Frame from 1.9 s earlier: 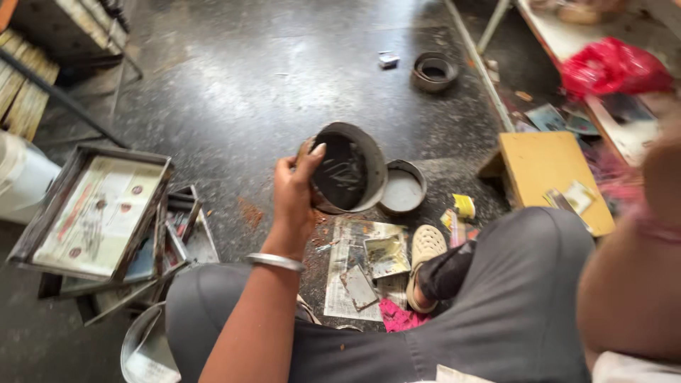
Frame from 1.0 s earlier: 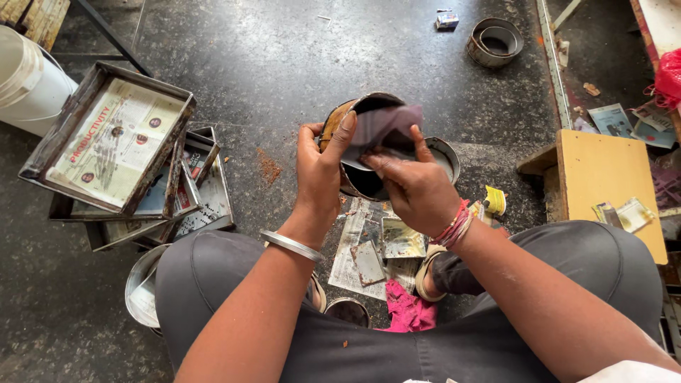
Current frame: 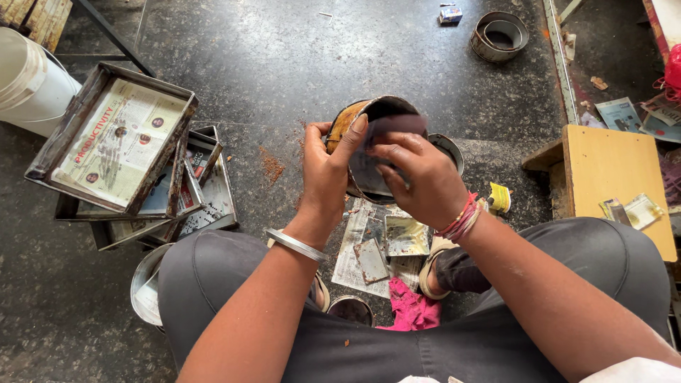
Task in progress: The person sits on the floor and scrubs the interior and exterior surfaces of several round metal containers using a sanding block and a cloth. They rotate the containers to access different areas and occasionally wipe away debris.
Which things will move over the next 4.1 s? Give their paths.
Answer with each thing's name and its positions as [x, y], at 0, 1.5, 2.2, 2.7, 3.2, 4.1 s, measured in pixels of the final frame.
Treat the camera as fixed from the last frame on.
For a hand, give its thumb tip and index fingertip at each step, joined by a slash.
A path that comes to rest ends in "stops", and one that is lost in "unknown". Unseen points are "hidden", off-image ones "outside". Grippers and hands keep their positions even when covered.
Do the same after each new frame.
small round metal tin: [378, 148] [369, 160] [163, 265] [158, 277] stops
piece of printed paper: [385, 144] [374, 157] [168, 264] [161, 278] stops
large rusty round metal tin: [444, 157] [444, 157] [444, 157] [444, 157] [443, 150] [441, 137]
left hand: [356, 122]/[342, 123] [341, 85]/[266, 63] unknown
right hand: [384, 171]/[373, 150] [411, 141]/[415, 144] [206, 225]/[210, 223] [438, 172]/[442, 170] [412, 172]/[417, 168] [461, 153]/[448, 144]

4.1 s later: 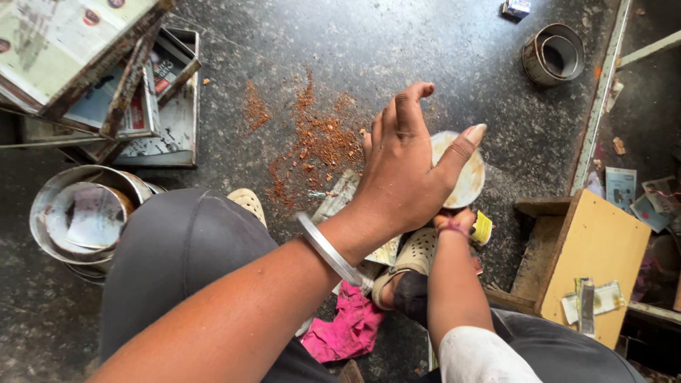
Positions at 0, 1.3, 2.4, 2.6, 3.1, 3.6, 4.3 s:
large rusty round metal tin: [455, 170] hidden [361, 114] [373, 116] [470, 162] [536, 223] [520, 215]
flat metal scraper: hidden [336, 250] [328, 249] [343, 197] [573, 180] [531, 137] [540, 129]
right hand: [466, 193]/[457, 177] [338, 225]/[347, 210] [332, 255]/[342, 237] [352, 199]/[348, 194] [595, 185]/[596, 163] [526, 141]/[513, 153] [534, 135]/[538, 126]

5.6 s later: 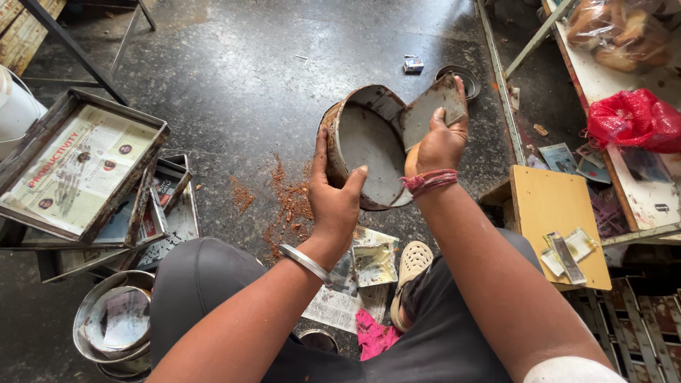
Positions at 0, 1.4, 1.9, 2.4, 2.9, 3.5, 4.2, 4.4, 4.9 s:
large rusty round metal tin: [368, 148] [372, 145] [363, 142] [364, 136] [378, 148] [376, 158] [362, 170] [354, 156] [371, 164]
flat metal scraper: [432, 112] [417, 88] [436, 92] [429, 98] [432, 89] [407, 100] [370, 147] [392, 137] [384, 153]
left hand: [365, 170]/[324, 125] [356, 169]/[325, 126] [357, 163]/[304, 121] [370, 158]/[327, 120] [378, 176]/[345, 125] [351, 165]/[333, 120] [326, 161]/[319, 127] [326, 158]/[306, 121] [366, 190]/[345, 137]
right hand: [438, 104]/[456, 75] [421, 90]/[432, 56] [441, 89]/[460, 56] [437, 93]/[455, 60] [438, 88]/[456, 56] [412, 98]/[415, 68] [390, 155]/[363, 136] [400, 131]/[396, 122] [394, 127]/[398, 136]

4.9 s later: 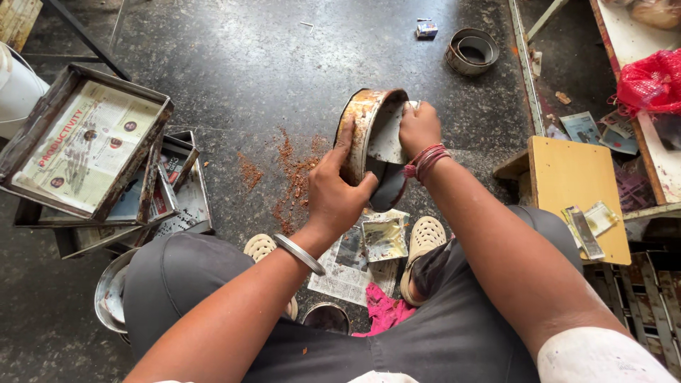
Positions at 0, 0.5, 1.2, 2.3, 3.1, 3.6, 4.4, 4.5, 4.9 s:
large rusty round metal tin: [373, 147] [373, 152] [369, 151] [380, 152] [382, 156] [389, 162] [355, 207] [356, 203] [343, 199]
flat metal scraper: [394, 132] [373, 141] [373, 133] [384, 138] [384, 139] [371, 145] [336, 240] [346, 230] [371, 202]
left hand: [369, 174]/[346, 117] [345, 164]/[320, 113] [344, 168]/[330, 120] [354, 172]/[347, 117] [334, 123]/[341, 109] [333, 125]/[347, 116] [356, 165]/[366, 141] [352, 169]/[362, 143] [345, 157]/[345, 142]
right hand: [404, 103]/[409, 114] [382, 119]/[376, 122] [385, 119]/[376, 122] [400, 117]/[390, 114] [382, 137]/[388, 128] [367, 146]/[375, 131] [353, 228]/[339, 227] [352, 224]/[340, 227] [365, 223]/[362, 229]

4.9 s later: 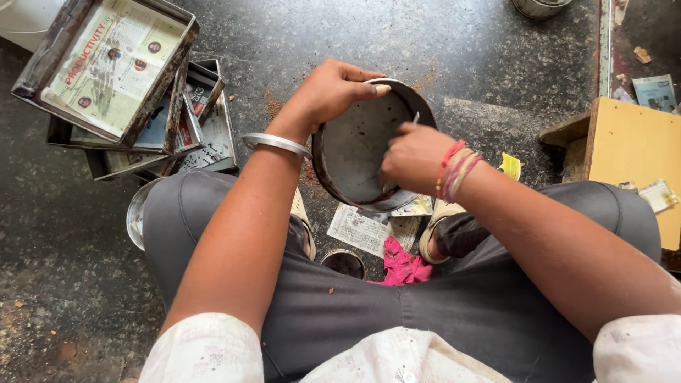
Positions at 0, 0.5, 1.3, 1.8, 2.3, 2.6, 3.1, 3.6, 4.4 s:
large rusty round metal tin: [373, 145] [372, 124] [367, 97] [382, 67] [402, 56] [402, 56] [395, 53] stops
flat metal scraper: [402, 151] [369, 149] [379, 106] [415, 107] [387, 145] [413, 120] [417, 121] [407, 116] [398, 127]
left hand: [381, 97]/[383, 82] [372, 71]/[369, 56] [360, 44]/[351, 25] [373, 46]/[365, 5] [392, 68]/[391, 24] [397, 73]/[398, 27] [392, 67]/[390, 22] stops
right hand: [394, 172]/[390, 179] [373, 154]/[363, 143] [394, 110]/[383, 101] [423, 95]/[426, 71] [378, 130]/[366, 107] [412, 115]/[408, 100] [418, 109]/[408, 89] [404, 110]/[400, 97] [395, 117]/[387, 99]

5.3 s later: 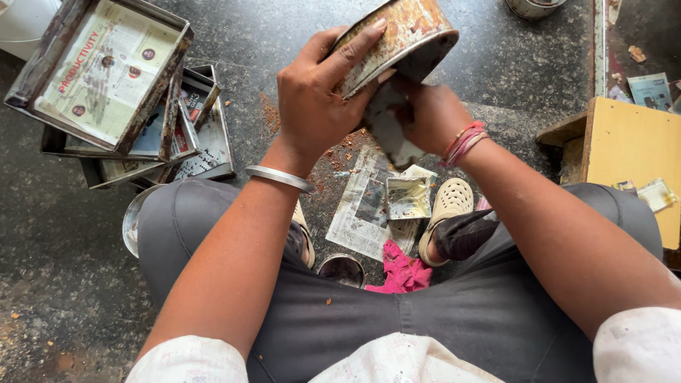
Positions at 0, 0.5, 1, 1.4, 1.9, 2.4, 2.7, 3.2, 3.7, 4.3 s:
large rusty round metal tin: [392, 53] [398, 56] [354, 56] [355, 52] [353, 43] [340, 34] [336, 34] [338, 37] [329, 38] [335, 34]
flat metal scraper: [393, 126] [386, 147] [465, 55] [425, 86] [408, 98] [442, 71] [427, 76] [391, 98] [352, 126] [426, 85]
left hand: [388, 72]/[381, 27] [390, 71]/[381, 21] [283, 18]/[278, 20] [294, 37]/[304, 31] [300, 38]/[299, 27] [285, 33]/[284, 27] [282, 33]/[278, 22] [285, 34]/[278, 27] [286, 40]/[267, 36] [296, 38]/[271, 30]
right hand: [387, 121]/[382, 102] [377, 127]/[369, 100] [460, 48]/[477, 24] [433, 76]/[443, 53] [410, 91]/[418, 70] [443, 56]/[451, 47] [432, 62]/[439, 46] [398, 89]/[403, 70] [368, 113]/[369, 94] [437, 57]/[442, 48]

